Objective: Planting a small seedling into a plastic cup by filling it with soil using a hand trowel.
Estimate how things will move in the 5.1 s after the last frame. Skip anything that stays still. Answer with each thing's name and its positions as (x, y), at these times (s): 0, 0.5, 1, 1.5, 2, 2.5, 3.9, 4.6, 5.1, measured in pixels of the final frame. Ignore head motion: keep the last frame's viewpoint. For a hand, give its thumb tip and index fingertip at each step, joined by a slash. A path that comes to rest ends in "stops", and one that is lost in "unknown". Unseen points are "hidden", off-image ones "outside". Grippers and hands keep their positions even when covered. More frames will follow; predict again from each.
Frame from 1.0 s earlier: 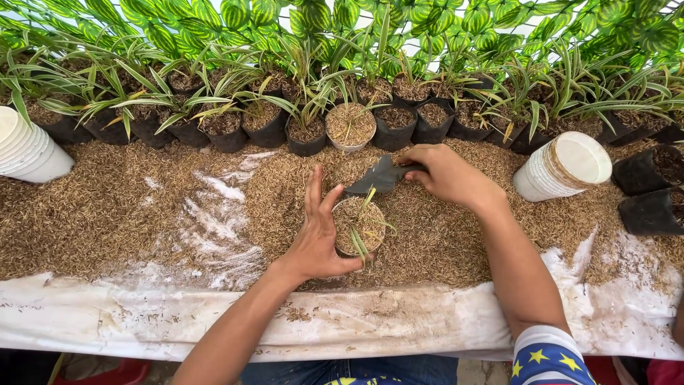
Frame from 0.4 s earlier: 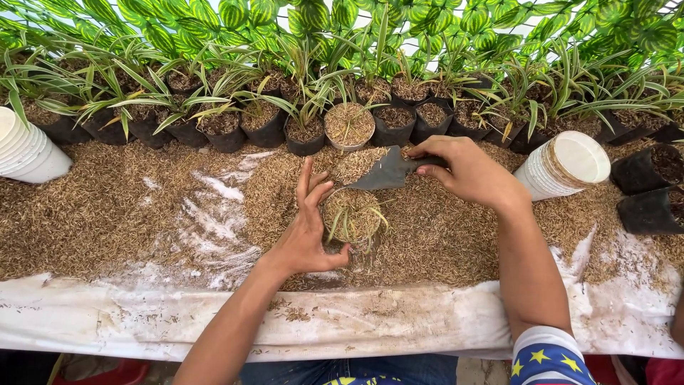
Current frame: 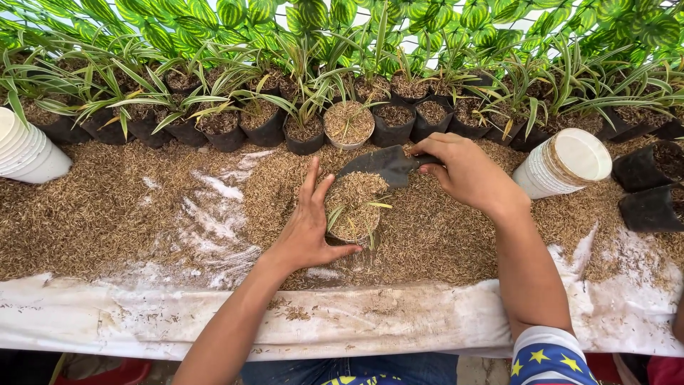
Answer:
black hand trowel: (392, 165) (391, 163) (380, 177) (380, 180) (379, 186) (380, 179) (386, 172) (397, 167) (370, 180)
white plastic cup with seedling: (353, 216) (353, 216) (353, 216) (353, 216) (353, 216) (351, 217) (351, 215) (350, 217) (360, 229)
left hand: (361, 251)/(336, 174) (363, 256)/(333, 170) (362, 250)/(320, 164) (362, 249)/(318, 163) (364, 252)/(318, 165) (362, 249)/(318, 180) (361, 246)/(329, 189) (362, 254)/(333, 181) (365, 268)/(354, 201)
right hand: (420, 167)/(414, 155) (419, 167)/(413, 150) (403, 174)/(397, 170) (402, 181)/(395, 171) (406, 195)/(400, 179) (404, 177)/(396, 167) (412, 171)/(401, 162) (426, 172)/(421, 159) (388, 185)/(382, 178)

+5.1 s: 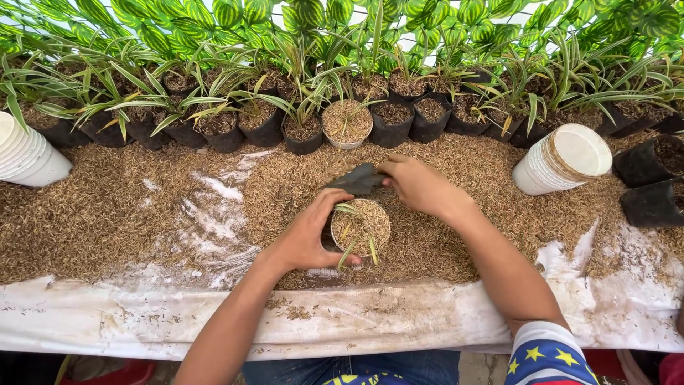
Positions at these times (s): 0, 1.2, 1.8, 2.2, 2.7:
black hand trowel: (369, 179) (416, 180) stops
left hand: (364, 267)/(353, 200) (356, 269)/(366, 203) (354, 278)/(357, 190) stops
right hand: (387, 184)/(381, 176) (436, 182)/(430, 169) (380, 280)/(359, 207) (380, 273)/(356, 224) (396, 252)/(368, 208)

